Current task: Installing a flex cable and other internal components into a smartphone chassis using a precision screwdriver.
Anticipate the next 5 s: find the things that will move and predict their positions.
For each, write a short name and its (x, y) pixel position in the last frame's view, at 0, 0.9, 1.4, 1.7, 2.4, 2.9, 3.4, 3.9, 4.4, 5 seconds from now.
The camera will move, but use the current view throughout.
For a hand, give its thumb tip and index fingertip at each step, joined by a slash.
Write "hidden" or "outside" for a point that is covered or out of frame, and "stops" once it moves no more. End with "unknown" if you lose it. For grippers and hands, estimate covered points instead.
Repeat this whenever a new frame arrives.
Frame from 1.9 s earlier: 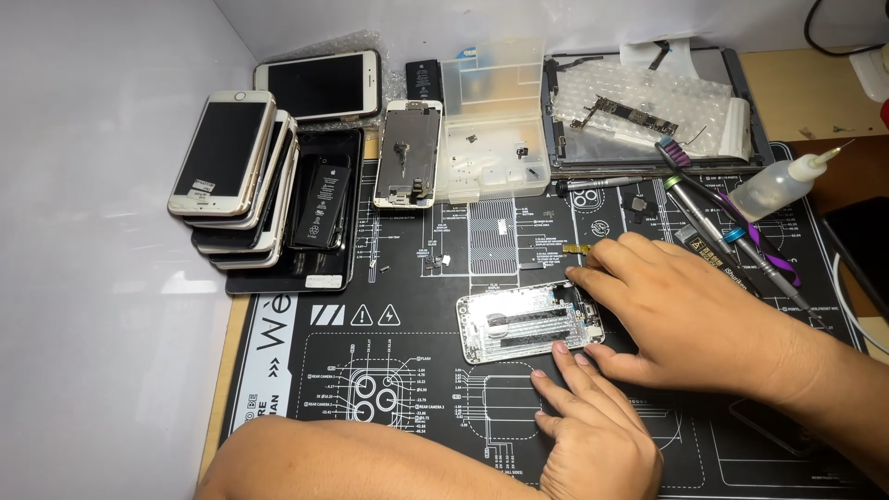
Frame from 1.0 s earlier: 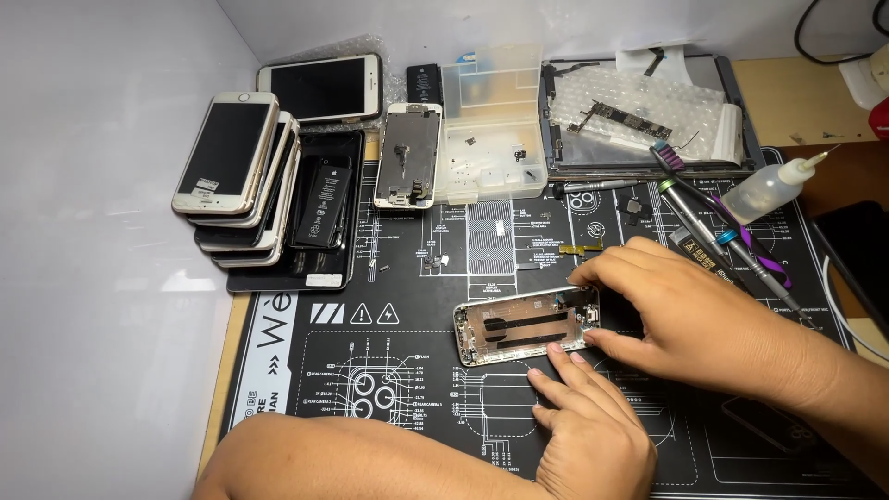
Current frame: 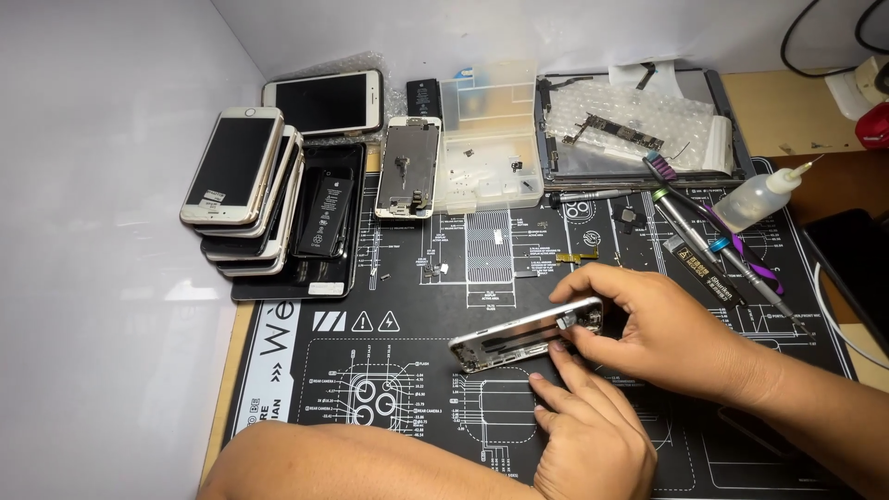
open silver smartphone chassis: (526, 335) (615, 246) (630, 237) (645, 306) (622, 307) (619, 314) (616, 316) (613, 317) stops
left hand: (607, 409)/(579, 362) (703, 436)/(687, 440) (703, 350)/(692, 334) (576, 268)/(613, 237) (587, 263)/(595, 256) (591, 270)/(595, 260) (592, 274)/(594, 260) (587, 273)/(594, 260) (586, 275)/(591, 265) (590, 286)/(590, 272)
right hand: (574, 334)/(555, 307) (646, 231)/(664, 229) (637, 236)/(626, 232) (662, 250)/(629, 267) (634, 264)/(600, 243) (628, 270)/(595, 241) (626, 275)/(588, 244) (623, 278)/(586, 247) (620, 284)/(581, 259) (618, 282)/(578, 265)

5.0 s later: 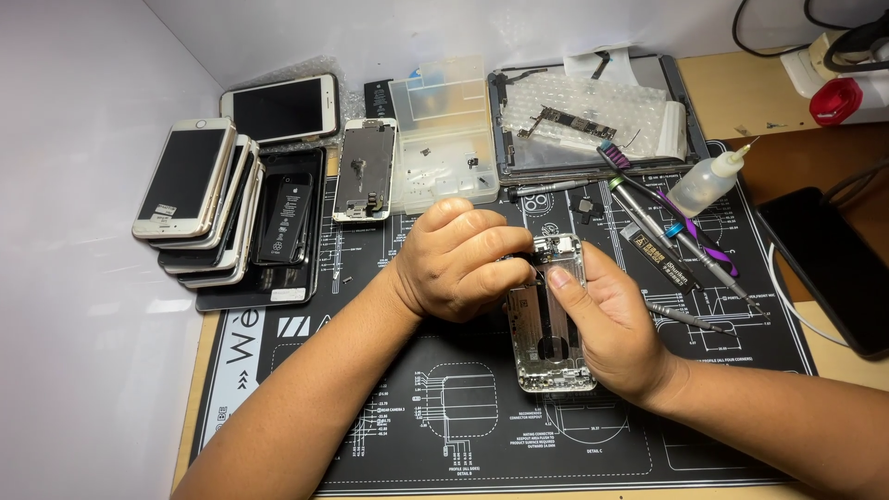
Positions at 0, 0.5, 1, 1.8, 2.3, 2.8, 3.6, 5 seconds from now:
open silver smartphone chassis: (550, 314) (552, 312) (556, 299) (529, 277) (521, 261) (519, 256) (542, 271) (531, 285)
silver precision screwdriver with red cap: (670, 314) (670, 314) (670, 314) (670, 314) (619, 296) (599, 243) (661, 192) (617, 178)
left hand: (520, 280)/(524, 265) (529, 307)/(500, 256) (536, 255)/(529, 234) (536, 222)/(547, 192) (511, 207)/(522, 190) (505, 204)/(507, 187) (520, 229)/(554, 187) (536, 236)/(562, 205)
right hand: (556, 274)/(518, 259) (562, 272)/(530, 246) (584, 272)/(560, 244) (556, 244)/(560, 206) (669, 300)/(656, 296) (626, 275)/(632, 259) (628, 191)/(792, 157) (608, 202)/(687, 104)

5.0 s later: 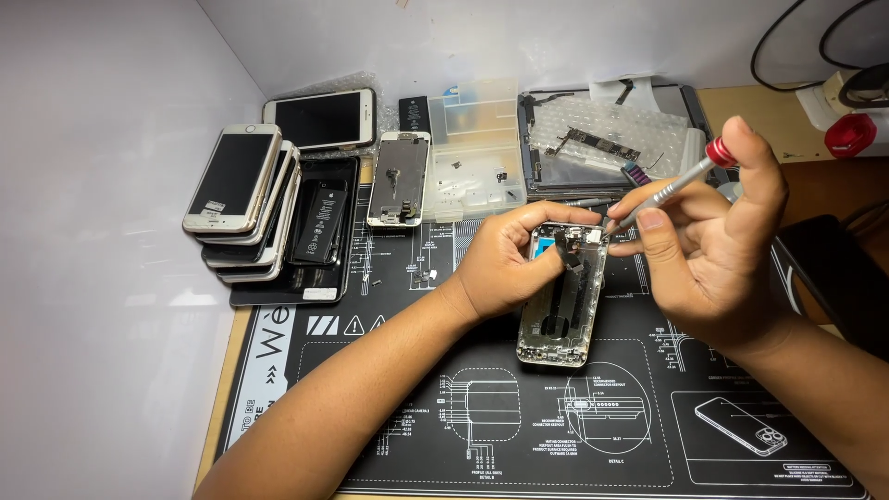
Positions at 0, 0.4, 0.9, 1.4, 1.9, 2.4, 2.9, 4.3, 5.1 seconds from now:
silver precision screwdriver with red cap: (670, 190) (666, 177) (652, 178) (670, 172) (671, 216) (677, 197) (678, 208) (650, 242) (648, 197)
right hand: (644, 217)/(728, 129) (638, 207)/(719, 103) (632, 208)/(688, 99) (648, 191)/(735, 94) (640, 231)/(737, 190) (649, 214)/(757, 150) (646, 224)/(760, 176) (623, 255)/(683, 238) (628, 229)/(682, 152)

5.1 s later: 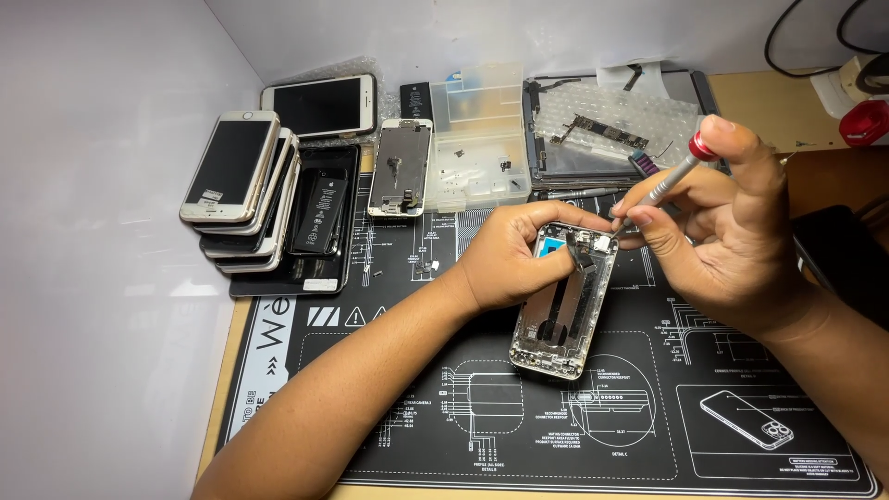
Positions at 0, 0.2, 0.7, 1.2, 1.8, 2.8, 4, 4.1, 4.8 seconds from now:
silver precision screwdriver with red cap: (664, 186) (659, 233) (656, 193) (676, 213) (660, 246) (661, 236) (668, 199) (663, 211) (663, 172)
right hand: (639, 220)/(700, 138) (633, 255)/(693, 222) (635, 232)/(681, 153) (647, 235)/(734, 187) (639, 255)/(696, 249) (650, 251)/(693, 234) (642, 231)/(723, 150) (636, 235)/(711, 175) (634, 210)/(704, 94)

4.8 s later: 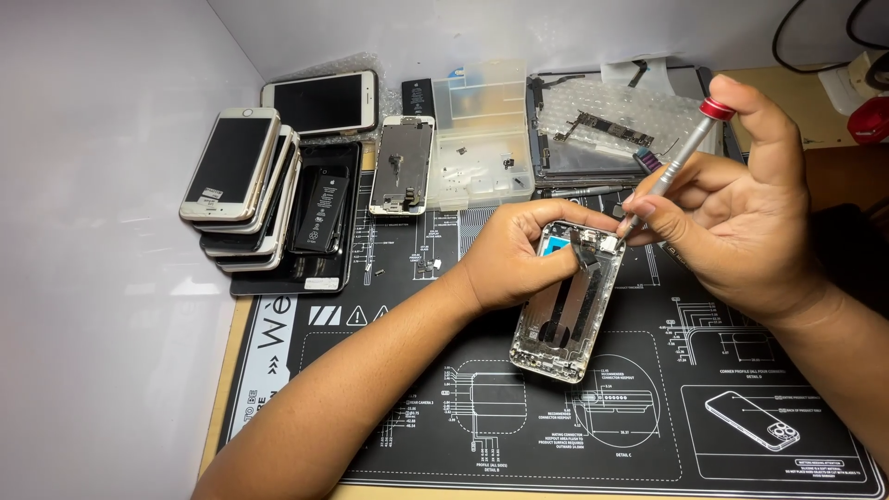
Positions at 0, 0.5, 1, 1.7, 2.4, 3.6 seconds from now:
open silver smartphone chassis: (567, 301) (568, 302) (567, 284) (563, 271) (570, 263) (570, 256)
silver precision screwdriver with red cap: (671, 171) (670, 168) (738, 151) (677, 308) hidden hidden
left hand: (588, 250)/(610, 229) (591, 249)/(613, 229) (578, 233)/(599, 206) (557, 228)/(587, 195) (572, 212)/(574, 184) (578, 229)/(565, 155)
right hand: (640, 209)/(714, 90) (643, 202)/(713, 79) (709, 183)/(829, 49) (749, 319)/(733, 334) (598, 245)/(578, 216) (594, 252)/(590, 221)

